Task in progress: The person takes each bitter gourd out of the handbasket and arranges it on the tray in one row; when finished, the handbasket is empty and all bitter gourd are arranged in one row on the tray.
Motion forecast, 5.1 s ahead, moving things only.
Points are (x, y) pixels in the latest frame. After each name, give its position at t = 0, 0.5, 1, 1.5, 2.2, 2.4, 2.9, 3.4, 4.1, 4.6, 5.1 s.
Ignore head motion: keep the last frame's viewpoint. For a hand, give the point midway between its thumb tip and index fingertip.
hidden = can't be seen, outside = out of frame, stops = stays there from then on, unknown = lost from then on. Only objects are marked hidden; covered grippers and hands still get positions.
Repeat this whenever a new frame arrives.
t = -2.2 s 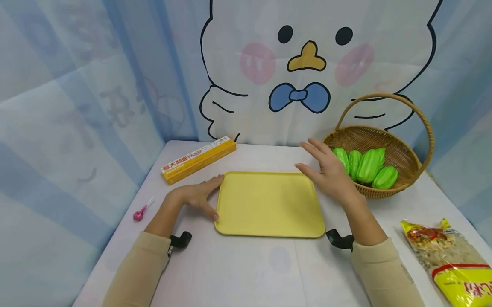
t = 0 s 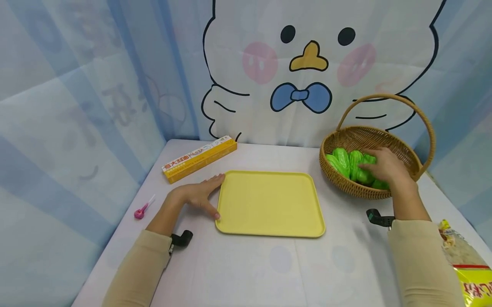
green bitter gourd: (367, 168) (366, 168) (368, 160) (359, 147) (322, 147) (309, 150) (283, 161) (267, 172) (246, 185) (239, 193) (237, 194)
right hand: (360, 157) (360, 160) (359, 150) (352, 139) (316, 142) (304, 146) (280, 157) (266, 168) (243, 181) (237, 187) (235, 186)

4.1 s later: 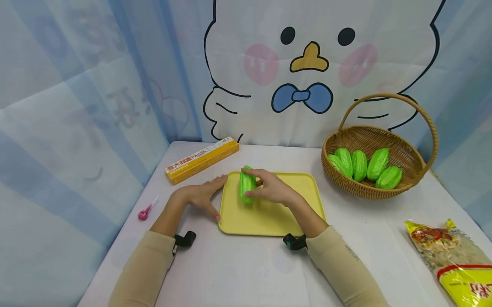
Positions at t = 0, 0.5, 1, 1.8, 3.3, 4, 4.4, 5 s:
green bitter gourd: (248, 185) (241, 194) (239, 195) stops
right hand: (245, 181) (239, 187) (237, 187) (233, 188) (268, 157) (303, 143) (327, 141) (350, 140)

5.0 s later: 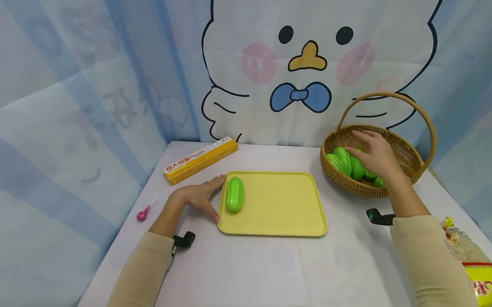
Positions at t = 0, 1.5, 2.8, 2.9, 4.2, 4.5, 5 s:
green bitter gourd: hidden (374, 164) (375, 162) (375, 161) (350, 140) (337, 140) (315, 148)
right hand: (349, 139) (368, 152) (373, 155) (373, 153) (348, 135) (336, 135) (315, 143)

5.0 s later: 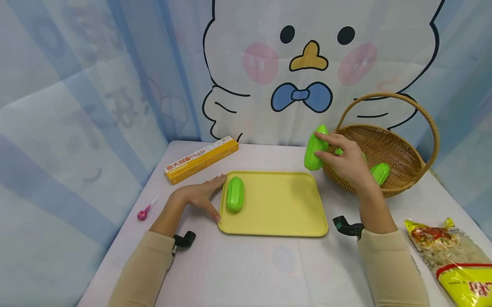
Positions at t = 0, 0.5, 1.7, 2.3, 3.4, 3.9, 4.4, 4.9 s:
green bitter gourd: (316, 148) (302, 157) (269, 179) (259, 190) (253, 196) stops
right hand: (316, 143) (302, 151) (268, 173) (258, 181) (254, 191) (252, 190) (256, 183) (270, 168)

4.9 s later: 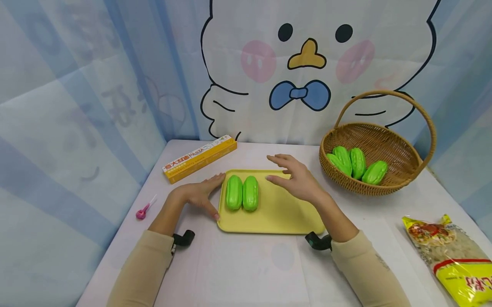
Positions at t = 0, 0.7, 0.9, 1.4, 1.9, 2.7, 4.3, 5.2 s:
right hand: (268, 167) (296, 150) (302, 145) (323, 141) (339, 136) (348, 142) (353, 157) (355, 151)

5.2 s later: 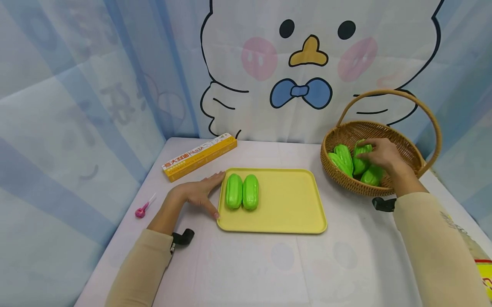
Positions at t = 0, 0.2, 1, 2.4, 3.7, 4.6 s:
green bitter gourd: (361, 158) (362, 154) (355, 140) (308, 156) (271, 189) (268, 191)
right hand: (357, 150) (357, 146) (354, 132) (309, 151) (270, 180) (265, 181)

